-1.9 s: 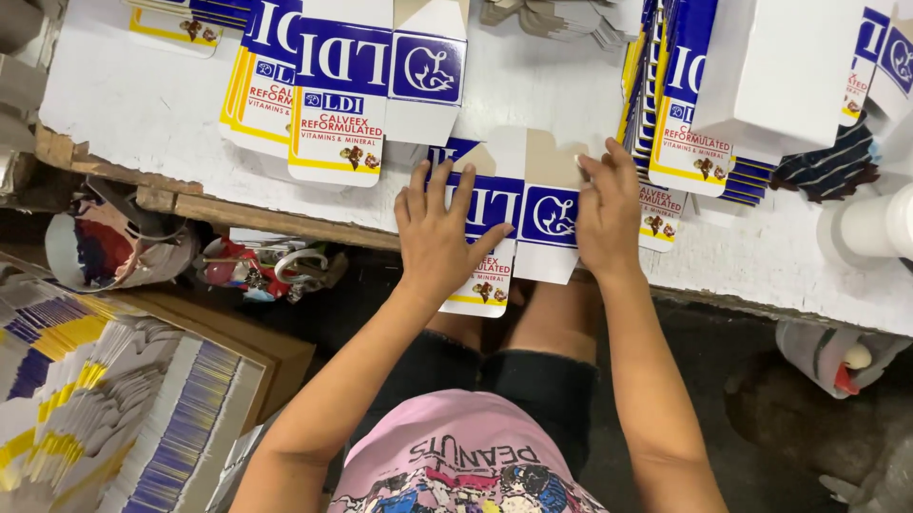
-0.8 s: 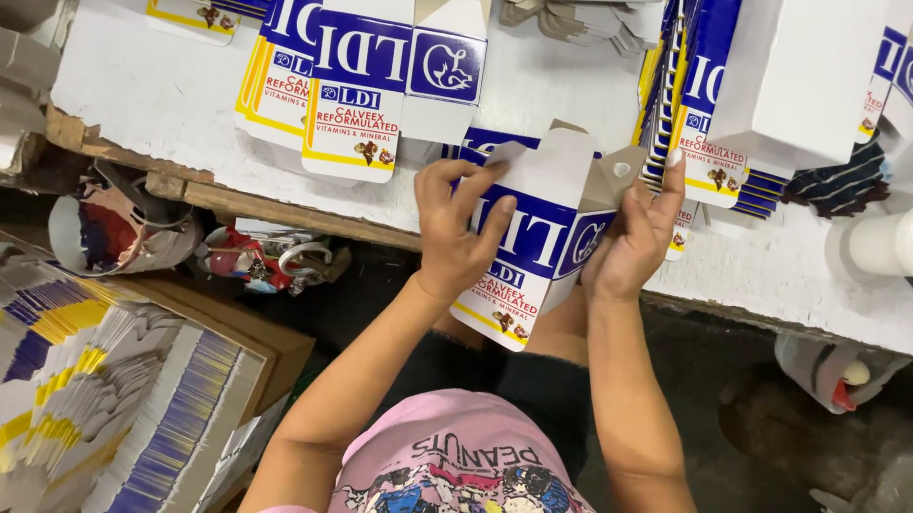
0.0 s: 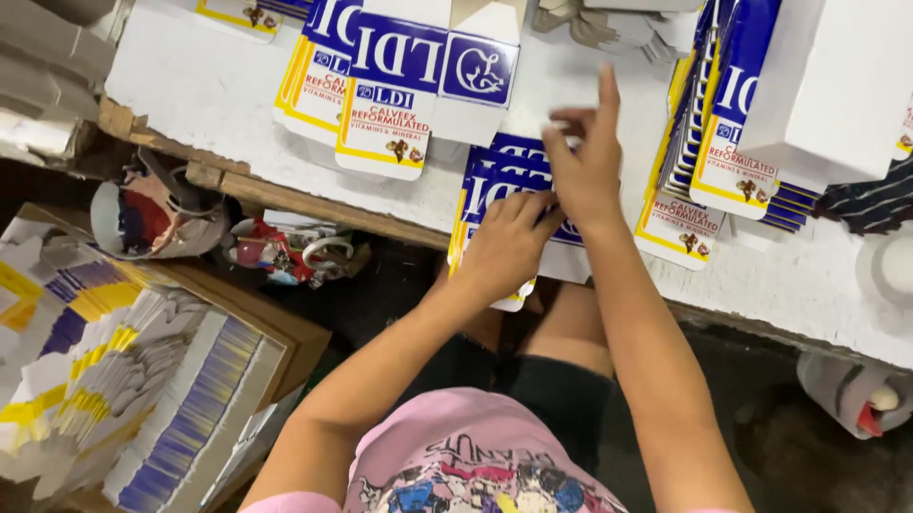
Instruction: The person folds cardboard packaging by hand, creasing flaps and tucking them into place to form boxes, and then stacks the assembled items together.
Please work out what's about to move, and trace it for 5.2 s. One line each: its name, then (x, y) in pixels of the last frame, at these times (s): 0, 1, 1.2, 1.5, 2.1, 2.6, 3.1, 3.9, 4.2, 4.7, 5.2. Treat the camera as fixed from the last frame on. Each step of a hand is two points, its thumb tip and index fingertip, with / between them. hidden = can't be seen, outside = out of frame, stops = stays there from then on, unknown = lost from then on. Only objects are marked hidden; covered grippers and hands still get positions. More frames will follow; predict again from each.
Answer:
blue and white LDI carton: (521, 228) (509, 147) stops
blue and white LDI carton: (425, 78) (542, 238) (535, 216) (550, 213) (525, 215) (524, 214) (536, 223) (532, 219) (538, 220) (539, 219) (538, 253)
left hand: (538, 239)/(559, 211) (515, 150)/(533, 161) (507, 155)/(509, 131) (542, 211)/(517, 144) (533, 229)/(504, 157) (534, 230)/(506, 156) (531, 233)/(496, 162) (533, 232)/(491, 166) (534, 231)/(491, 165) (532, 228)/(494, 171) (522, 176)/(516, 176)
right hand: (546, 130)/(608, 68) (609, 185)/(615, 138) (599, 190)/(641, 134) (599, 195)/(687, 142) (877, 281)/outside outside (640, 203)/(629, 173) (617, 199)/(591, 163) (649, 198)/(623, 176) (659, 204)/(652, 175) (624, 189)/(661, 141)

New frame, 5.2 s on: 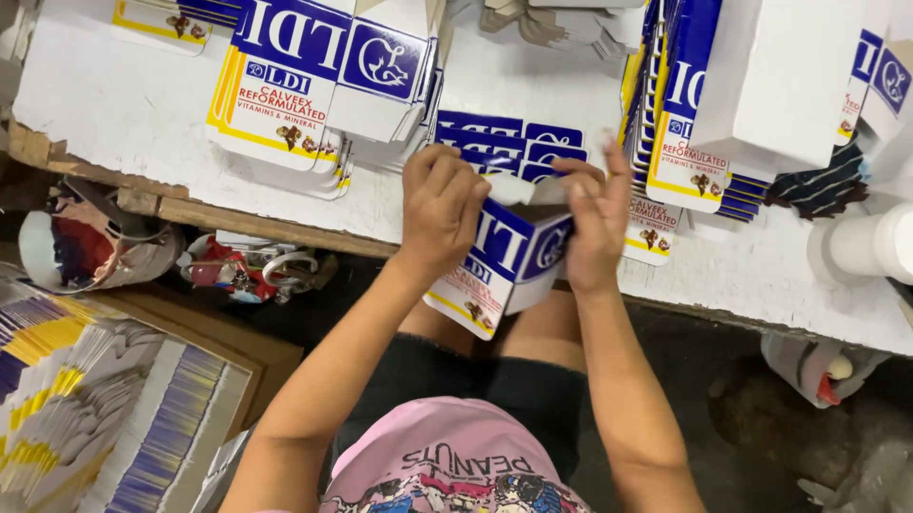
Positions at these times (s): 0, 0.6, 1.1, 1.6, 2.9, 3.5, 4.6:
blue and white LDI carton: (506, 254) (472, 220) (465, 231) (517, 130) stops
blue and white LDI carton: (325, 71) (325, 71) (402, 86) (502, 205) (522, 202) (519, 211) (501, 215)
left hand: (482, 178)/(477, 178) (502, 219)/(521, 194) (502, 204)/(513, 183) (478, 134)/(487, 128) (513, 219)/(486, 146) (508, 222)/(475, 151) (503, 227)/(461, 163)
right hand: (585, 185)/(618, 134) (490, 96)/(546, 19) (508, 98)/(612, 23) (573, 171)/(625, 109) (837, 260)/(889, 246) (885, 256)/(909, 234) (541, 196)/(515, 167)

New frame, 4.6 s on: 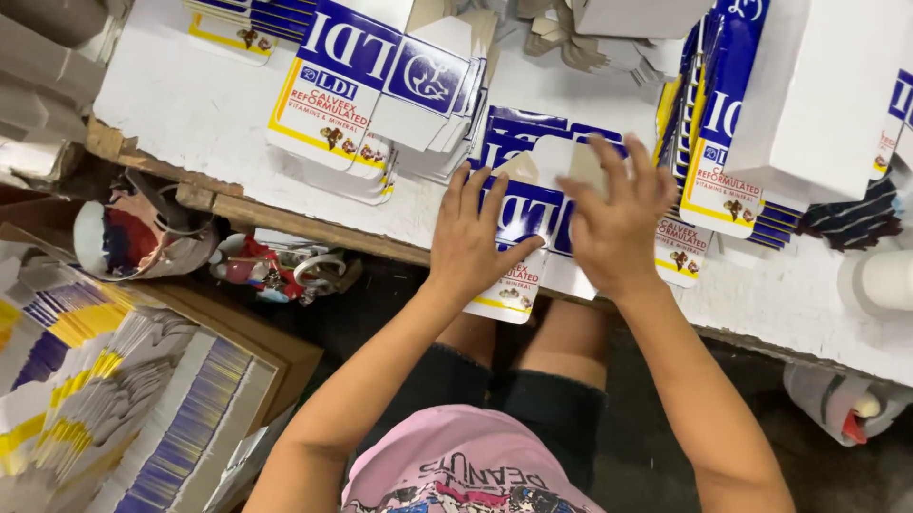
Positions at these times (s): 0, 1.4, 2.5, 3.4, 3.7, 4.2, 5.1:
blue and white LDI carton: (539, 228) (527, 233) (543, 160) stops
blue and white LDI carton: (374, 83) (425, 98) (564, 230) (541, 222) (543, 221) (545, 226) (561, 240)
left hand: (537, 240)/(501, 174) (548, 247)/(560, 210) (557, 238)/(526, 163) (545, 238)/(516, 161) (542, 233)/(511, 163) (540, 238)/(509, 169) (542, 202)/(535, 176)
right hand: (578, 212)/(554, 182) (500, 95)/(591, 30) (610, 215)/(671, 161) (901, 304)/outside outside (636, 198)/(627, 176) (653, 209)/(705, 175)

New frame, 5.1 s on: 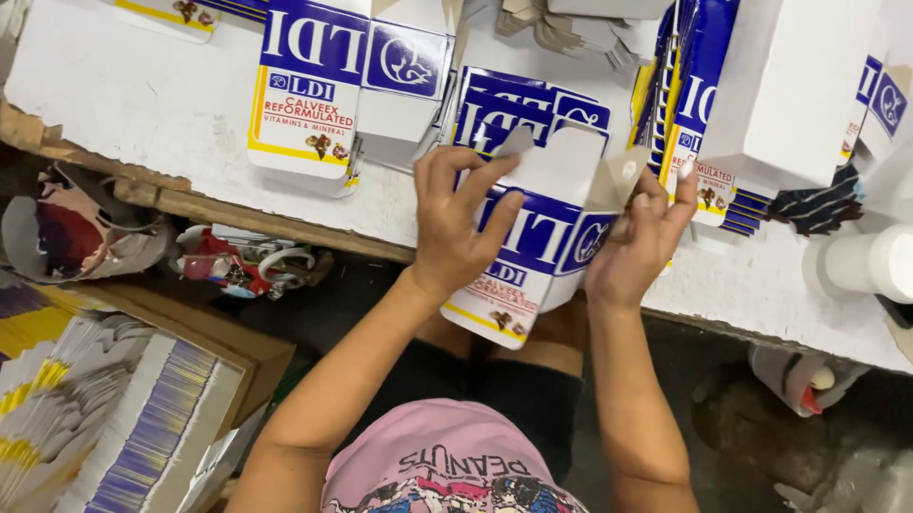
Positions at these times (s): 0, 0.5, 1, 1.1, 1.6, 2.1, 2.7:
blue and white LDI carton: (539, 235) (519, 228) (510, 229) (508, 226) (471, 239) (432, 252) hidden
blue and white LDI carton: (347, 71) (347, 71) (353, 74) (369, 76) (517, 214) (522, 206) (529, 207)
left hand: (519, 196)/(511, 168) (507, 182)/(512, 155) (524, 230)/(540, 196) (528, 231)/(546, 190) (456, 153)/(491, 132) (492, 167)/(477, 123) (519, 216)/(483, 154)
right hand: (630, 198)/(680, 161) (563, 177)/(606, 137) (429, 69)/outside (431, 67)/outside (591, 196)/(668, 126) (578, 194)/(628, 139) (622, 186)/(613, 158)

